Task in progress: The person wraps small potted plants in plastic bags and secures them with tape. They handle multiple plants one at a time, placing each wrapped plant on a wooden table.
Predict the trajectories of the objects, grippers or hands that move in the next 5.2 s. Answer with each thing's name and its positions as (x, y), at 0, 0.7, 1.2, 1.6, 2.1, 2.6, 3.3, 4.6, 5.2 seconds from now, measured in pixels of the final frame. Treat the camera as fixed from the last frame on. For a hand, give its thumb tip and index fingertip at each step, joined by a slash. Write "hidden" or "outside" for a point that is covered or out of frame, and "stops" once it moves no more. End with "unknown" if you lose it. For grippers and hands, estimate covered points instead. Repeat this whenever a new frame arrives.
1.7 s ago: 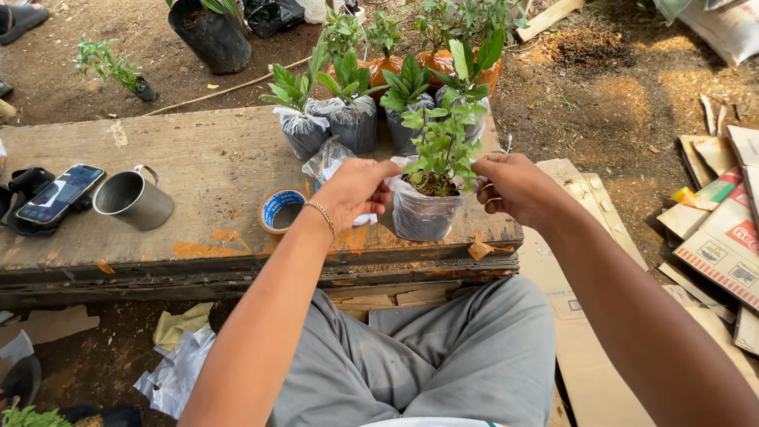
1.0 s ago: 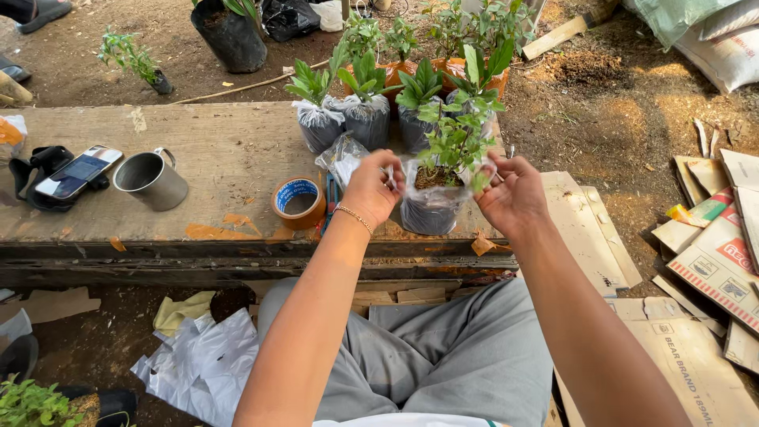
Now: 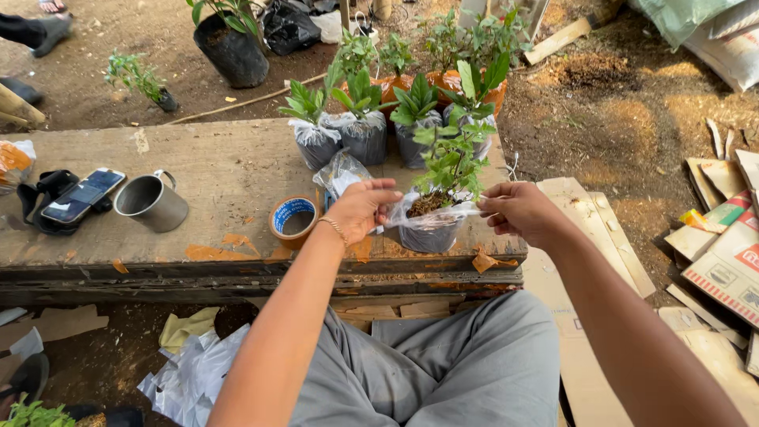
small-leaved plant in plastic bag: (436, 200) (441, 208) (443, 206) (442, 204) (445, 206) (446, 206) (447, 202) (447, 205) (451, 211)
left hand: (398, 193)/(394, 185) (414, 207)/(411, 191) (418, 208)/(418, 197) (419, 208)/(419, 197) (423, 205)/(422, 191) (424, 203)/(423, 189) (428, 203)/(431, 191) (418, 230)/(411, 223) (460, 240)/(470, 234)
right hand: (483, 200)/(482, 201) (484, 202)/(482, 192) (486, 226)/(477, 213) (478, 218)/(474, 211) (490, 214)/(478, 206) (493, 226)/(477, 218) (477, 201)/(464, 207) (464, 183)/(467, 191) (461, 191)/(465, 198)

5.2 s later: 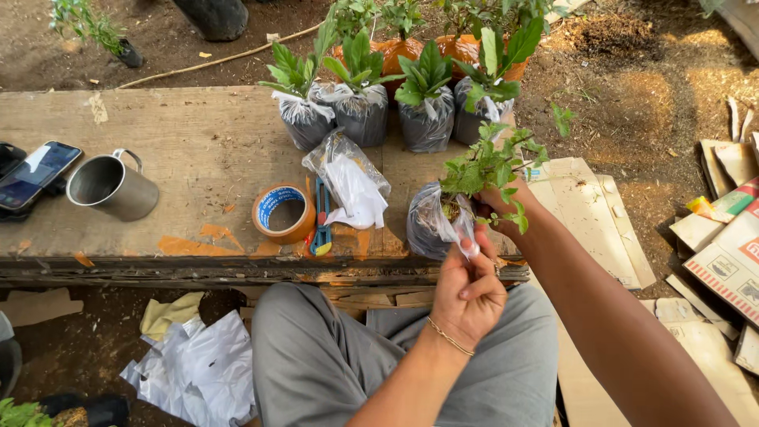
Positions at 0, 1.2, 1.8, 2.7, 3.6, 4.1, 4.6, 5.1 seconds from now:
small-leaved plant in plastic bag: (457, 199) (449, 200) (431, 196) (429, 203) (438, 201) (434, 203) (447, 227) (447, 222)
left hand: (466, 235)/(478, 230) (431, 236)/(420, 250) (390, 219)/(401, 201) (429, 227)/(431, 210) (445, 217)/(436, 210) (431, 212)/(427, 197) (434, 222)/(439, 149) (442, 222)/(438, 142)
right hand: (466, 176)/(472, 184) (471, 164)/(472, 170) (463, 188)/(466, 195) (432, 233)/(431, 221) (478, 228)/(476, 218) (468, 208)/(459, 194) (490, 194)/(470, 170) (460, 184)/(442, 186)

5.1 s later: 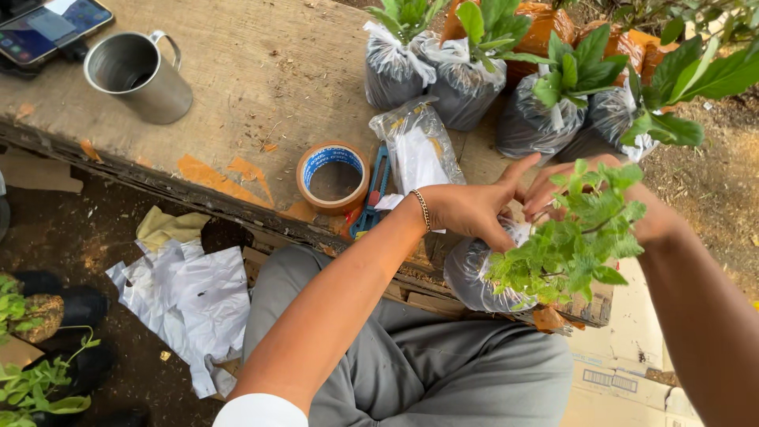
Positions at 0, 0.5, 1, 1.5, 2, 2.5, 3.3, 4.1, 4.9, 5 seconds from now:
small-leaved plant in plastic bag: (516, 254) (513, 244) (498, 232) (497, 235) (500, 209) (492, 188) (501, 199) (508, 189) (507, 170) (509, 167)
left hand: (507, 250)/(536, 152) (501, 241)/(530, 178) (492, 234)/(492, 213) (494, 279)/(475, 236) (497, 231)/(475, 203) (458, 202)/(459, 204) (473, 226)/(479, 211) (490, 202)/(491, 221) (477, 186)/(478, 197) (473, 183)/(473, 196)
right hand: (561, 223)/(531, 213) (531, 232)/(525, 220) (523, 206)/(514, 212) (545, 229)/(533, 222) (507, 248)/(510, 242) (500, 236)/(501, 229) (500, 221)/(502, 227) (515, 242)/(510, 233) (479, 219)/(509, 200) (475, 211)/(503, 193)

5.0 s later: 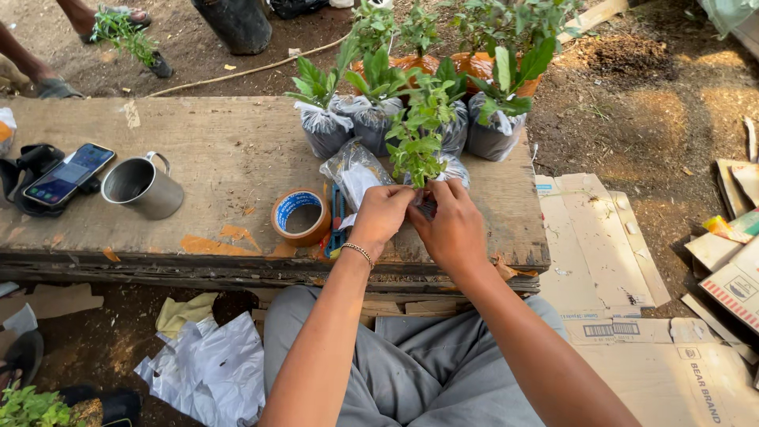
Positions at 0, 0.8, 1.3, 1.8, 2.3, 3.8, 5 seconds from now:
small-leaved plant in plastic bag: (432, 170) (431, 183) (431, 181) (428, 177) (426, 176) (439, 174) (415, 185)
left hand: (415, 191)/(420, 203) (436, 210)/(443, 210) (431, 197)/(425, 210) (426, 182)/(417, 196) (428, 186)/(422, 194) (438, 225)/(434, 173) (454, 219)/(405, 173)
right hand: (414, 208)/(430, 188) (450, 213)/(445, 201) (442, 222)/(439, 205) (439, 210)/(443, 203) (440, 201)/(440, 195) (461, 179)/(452, 166) (488, 195)/(488, 194)

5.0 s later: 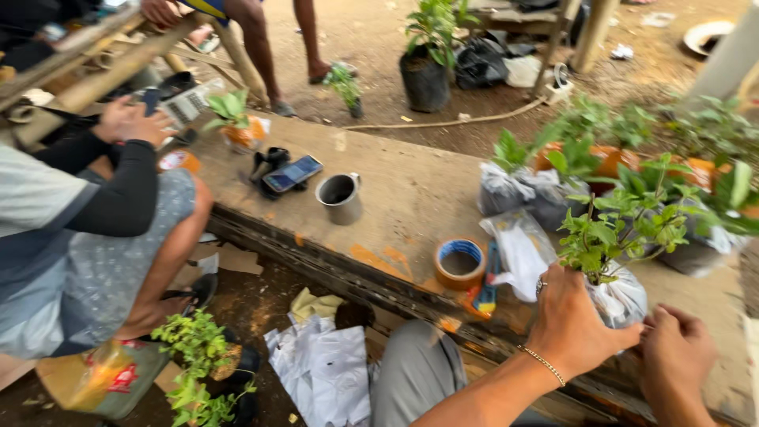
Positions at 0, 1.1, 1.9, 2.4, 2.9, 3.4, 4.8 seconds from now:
small-leaved plant in plastic bag: (611, 275) (368, 222) stops
roll of brown tape: (459, 262) (459, 262) (470, 263) (469, 257) (455, 254) (421, 252) (469, 260)
clear packet of white plastic bags: (522, 250) (522, 250) (522, 250) (522, 250) (521, 260) (436, 204) (436, 204)
left hand: (640, 325)/(592, 260) (414, 273)/(350, 257) (486, 280)/(471, 257) (474, 294)/(470, 273) (474, 272)/(467, 259) (438, 273)/(423, 259) (490, 277)/(482, 264)
right hand: (665, 311)/(663, 310) (618, 308)/(625, 318) (580, 301)/(598, 315) (581, 286)/(588, 301) (533, 279)/(538, 280) (470, 241)/(483, 230) (567, 285)/(567, 272)

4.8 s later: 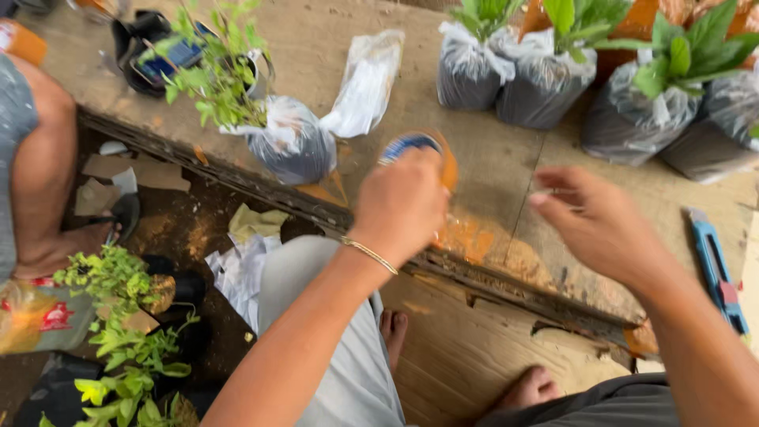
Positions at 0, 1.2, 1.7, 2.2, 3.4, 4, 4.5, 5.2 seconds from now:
roll of brown tape: (419, 164) (489, 174) (472, 226) (467, 271) (536, 295) (543, 320) (596, 331) (626, 299)
broad-leaved plant in plastic bag: (726, 125) (755, 110) (720, 202) (553, 183) (548, 192) stops
left hand: (440, 190)/(431, 172) (514, 207)/(487, 133) (495, 244)/(472, 180) (472, 307)/(462, 230) (499, 269)/(502, 265) (505, 281)/(516, 279) (503, 274)/(508, 272) (509, 262)/(486, 249)
right hand: (539, 197)/(542, 176) (666, 139)/outside (639, 204)/outside (490, 202)/(621, 178) (560, 357)/(573, 298) (582, 335)/(596, 352) (604, 332)/(640, 356) (631, 295)/(635, 285)

